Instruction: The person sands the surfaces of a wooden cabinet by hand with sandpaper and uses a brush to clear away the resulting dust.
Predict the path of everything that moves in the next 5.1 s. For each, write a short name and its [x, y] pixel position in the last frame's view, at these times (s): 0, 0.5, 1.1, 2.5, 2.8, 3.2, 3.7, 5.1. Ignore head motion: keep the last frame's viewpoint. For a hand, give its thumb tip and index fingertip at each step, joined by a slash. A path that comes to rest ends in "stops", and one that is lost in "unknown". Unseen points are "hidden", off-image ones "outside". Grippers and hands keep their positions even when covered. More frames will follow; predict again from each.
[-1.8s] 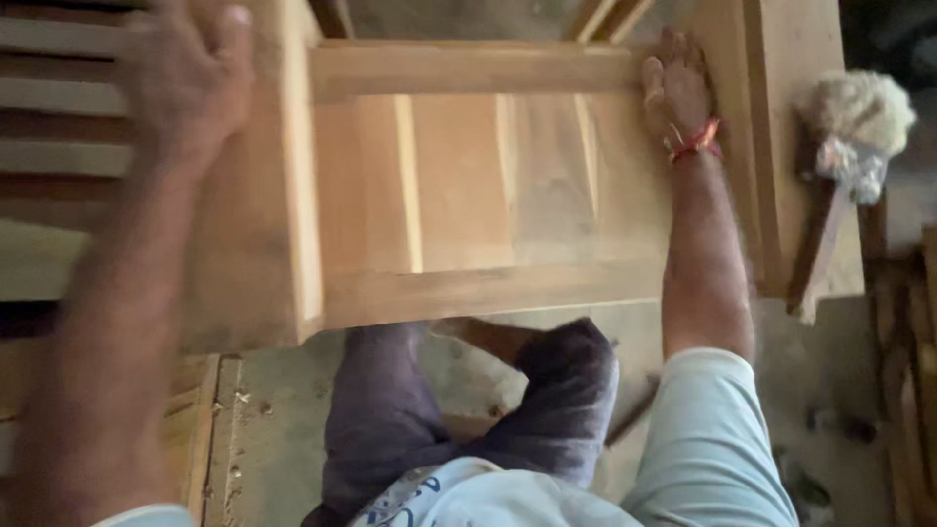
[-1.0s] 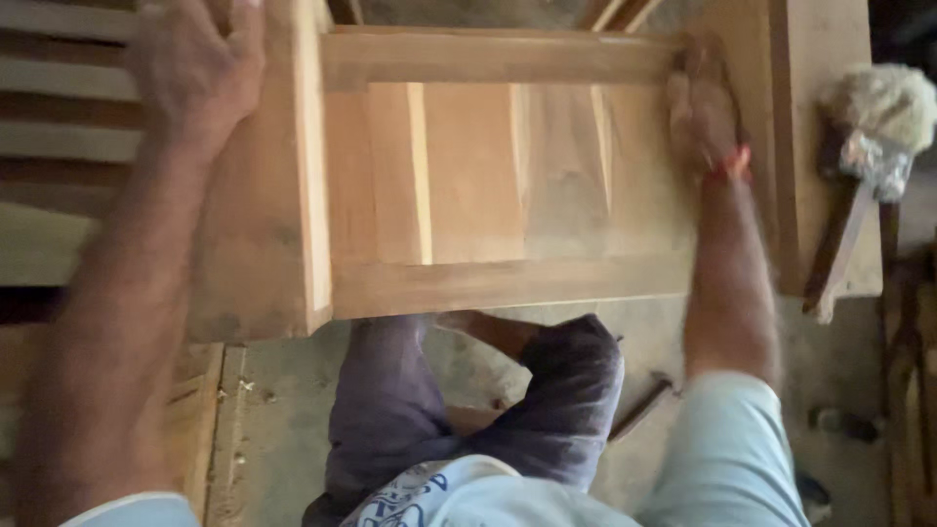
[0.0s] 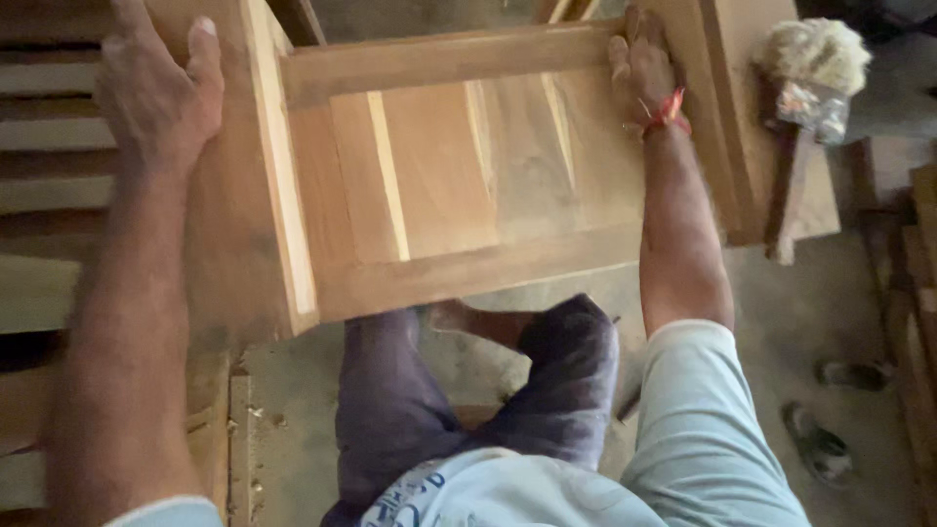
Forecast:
folded reddish-brown sandpaper: [634, 21] [662, 169] [677, 210] outside [662, 203] [650, 440] [647, 392] [652, 393]
left hand: [202, 39]/[122, 3] [200, 50]/[129, 7] [198, 38]/[137, 8] [198, 23]/outside [203, 19]/outside [181, 50]/outside [207, 87]/[124, 47] [560, 303]/[594, 246]
right hand: [616, 47]/[633, 19] [651, 199]/[673, 157] [655, 242]/[676, 200] [609, 20]/outside [647, 253]/[662, 206] [647, 442]/[651, 424] [647, 396]/[645, 376] [650, 405]/[650, 380]

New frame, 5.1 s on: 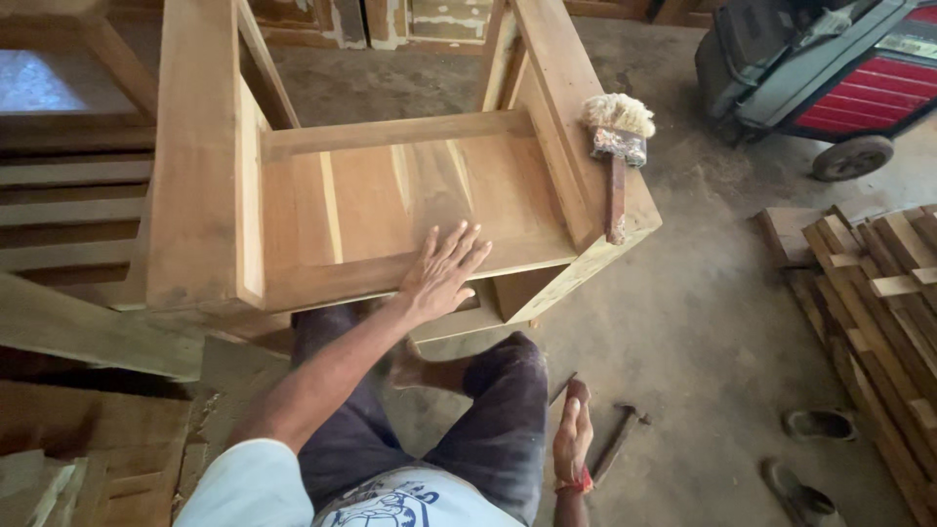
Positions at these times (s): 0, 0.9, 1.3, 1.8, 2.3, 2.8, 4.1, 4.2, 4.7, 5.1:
folded reddish-brown sandpaper: [577, 392] [528, 251] [531, 250] [535, 249] [539, 248] hidden [302, 282] hidden hidden hidden
left hand: [471, 295]/[486, 242] [277, 328]/[250, 284] [217, 251]/[157, 211] [200, 240]/[143, 203] [194, 244]/[143, 211] [189, 243]/[138, 215] [189, 244]/[141, 216] [191, 249]/[141, 219] [188, 251]/[145, 226] [188, 250]/[149, 225]
right hand: [574, 401]/[575, 382] [500, 276]/[515, 238] [385, 311]/[385, 272] [384, 305]/[381, 268] [505, 267]/[526, 231] [390, 302]/[386, 263] [294, 327]/[290, 278] [360, 310]/[353, 272] [382, 316]/[381, 280] [470, 272]/[486, 236]

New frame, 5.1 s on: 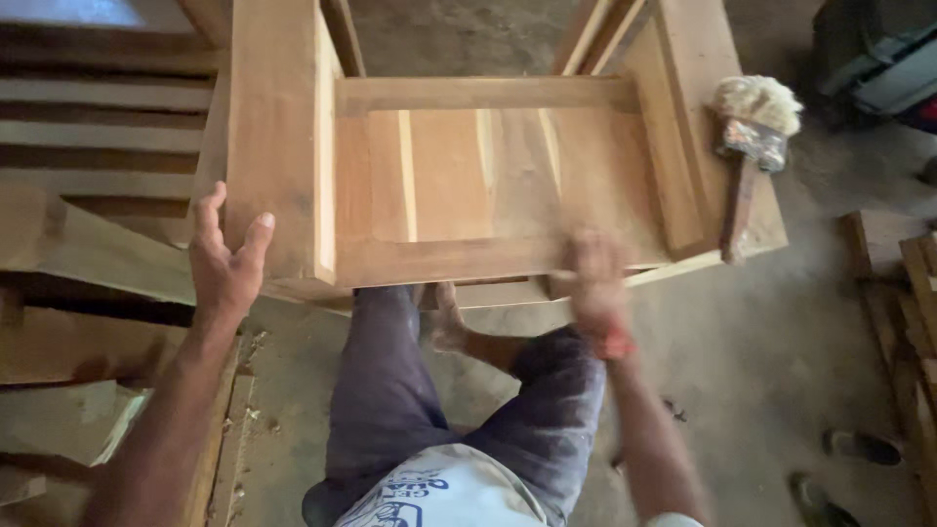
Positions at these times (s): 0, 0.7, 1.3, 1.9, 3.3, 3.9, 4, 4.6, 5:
folded reddish-brown sandpaper: hidden hidden [358, 274] hidden hidden [614, 254] [592, 256] [459, 265] [364, 271]
left hand: [265, 221]/[225, 189] [262, 225]/[222, 191] [257, 225]/[220, 191] [257, 222]/[225, 190] [250, 230]/[225, 204] [250, 226]/[227, 201] [244, 228]/[223, 202] [245, 233]/[223, 202] [242, 238]/[223, 202]
right hand: [554, 270]/[583, 238] [511, 278]/[520, 245] [365, 313]/[348, 269] [361, 305]/[338, 268] [455, 298]/[447, 258] [568, 277]/[582, 239] [527, 279]/[537, 244] [583, 283]/[602, 241] [362, 323]/[354, 272]

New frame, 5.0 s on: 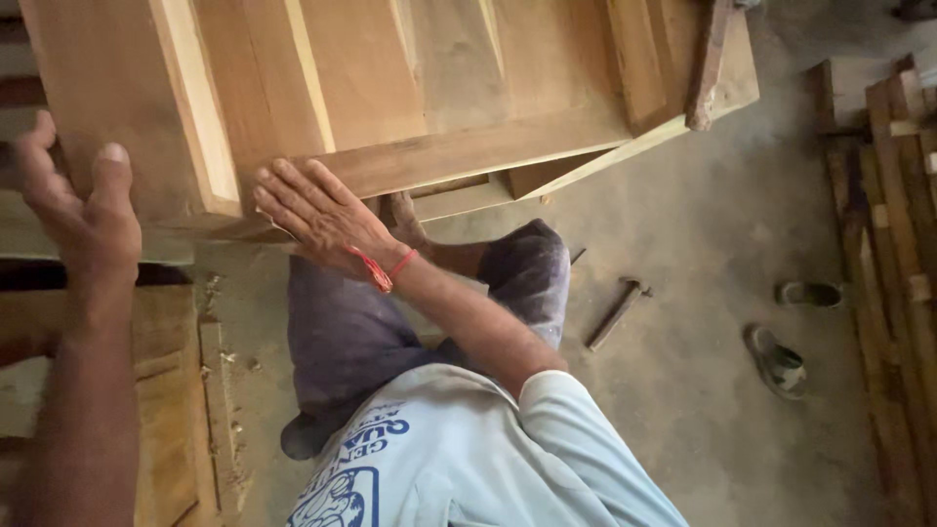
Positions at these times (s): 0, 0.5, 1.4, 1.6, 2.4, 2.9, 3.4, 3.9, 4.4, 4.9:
folded reddish-brown sandpaper: [284, 193] hidden hidden hidden hidden hidden [281, 256] [398, 201] [369, 237] [295, 173]
left hand: [108, 174]/[62, 129] [105, 159]/[84, 134] [106, 162]/[51, 132] [111, 159]/[50, 125] [113, 154]/[55, 117] [112, 156]/[47, 127] [107, 158]/[43, 129] [384, 329]/[342, 276] [389, 274]/[358, 221] [308, 185]/[285, 133]
right hand: [298, 252]/[269, 196] [541, 162]/[559, 108] [474, 192]/[483, 140] [298, 250]/[281, 189] [276, 249]/[249, 192] [393, 210]/[392, 161] [299, 300]/[262, 258] [439, 203]/[408, 199] [401, 249]/[370, 245] [530, 115]/[532, 108]

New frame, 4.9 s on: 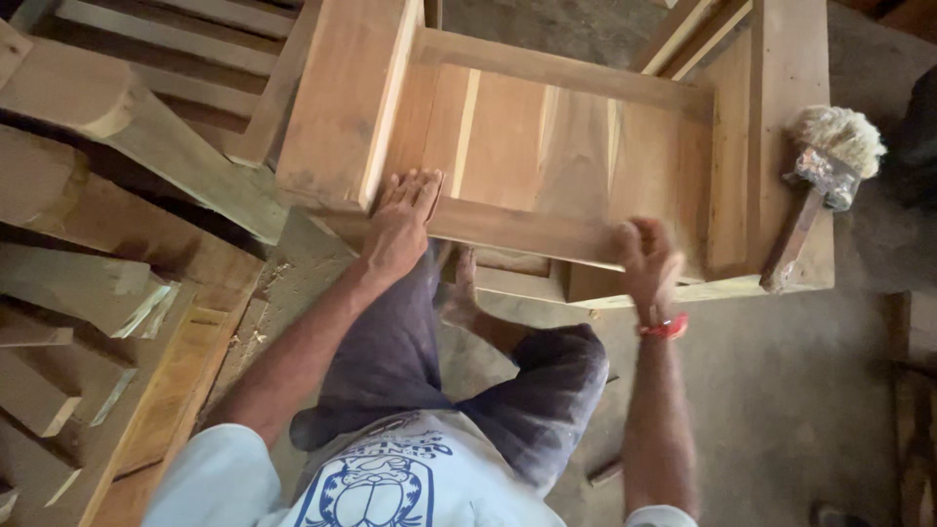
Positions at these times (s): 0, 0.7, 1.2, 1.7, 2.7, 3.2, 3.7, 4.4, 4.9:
left hand: [432, 212]/[435, 169] [480, 77]/[458, 40] [465, 123]/[449, 85] [465, 165]/[450, 122] [460, 191]/[442, 145] [488, 69]/[464, 30] [481, 128]/[454, 86] [484, 208]/[473, 159] [519, 87]/[503, 44]
right hand: [625, 227]/[629, 223] [671, 197]/[674, 201] [666, 196]/[671, 202] [671, 198]/[674, 202] [657, 207]/[665, 210] stops

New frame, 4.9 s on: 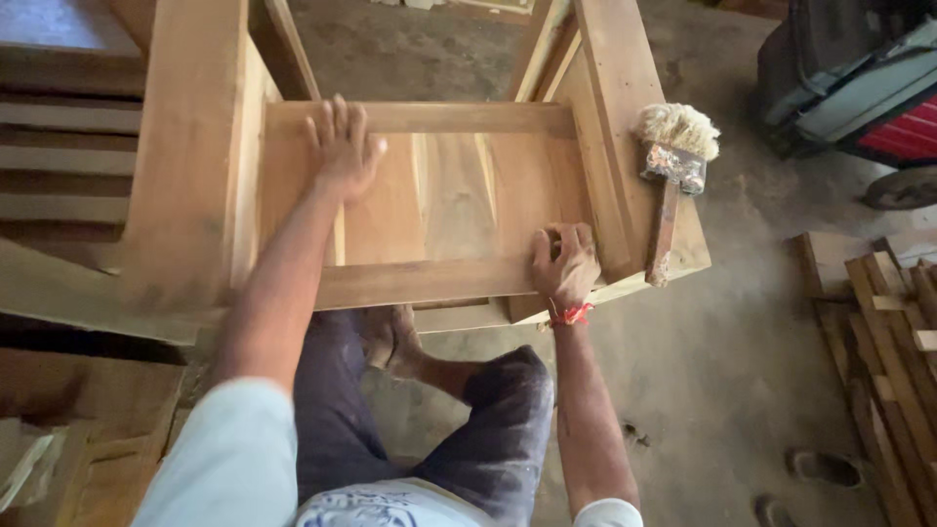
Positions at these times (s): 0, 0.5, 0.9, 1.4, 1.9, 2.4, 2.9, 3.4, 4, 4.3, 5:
left hand: [385, 147]/[360, 108] [393, 175]/[372, 135] [402, 199]/[384, 157] [422, 147]/[404, 108] [429, 269]/[421, 219] [457, 123]/[440, 85] [444, 302]/[444, 246] [475, 141]/[459, 99] [452, 156]/[437, 115] [451, 122]/[432, 81] [383, 138]/[357, 101]
right hand: [541, 233]/[548, 233] [538, 230]/[547, 232] [535, 238]/[545, 235] [532, 231]/[545, 230] [528, 235]/[543, 229] [528, 232]/[542, 226] [531, 228]/[544, 226] [552, 211]/[559, 216] stops

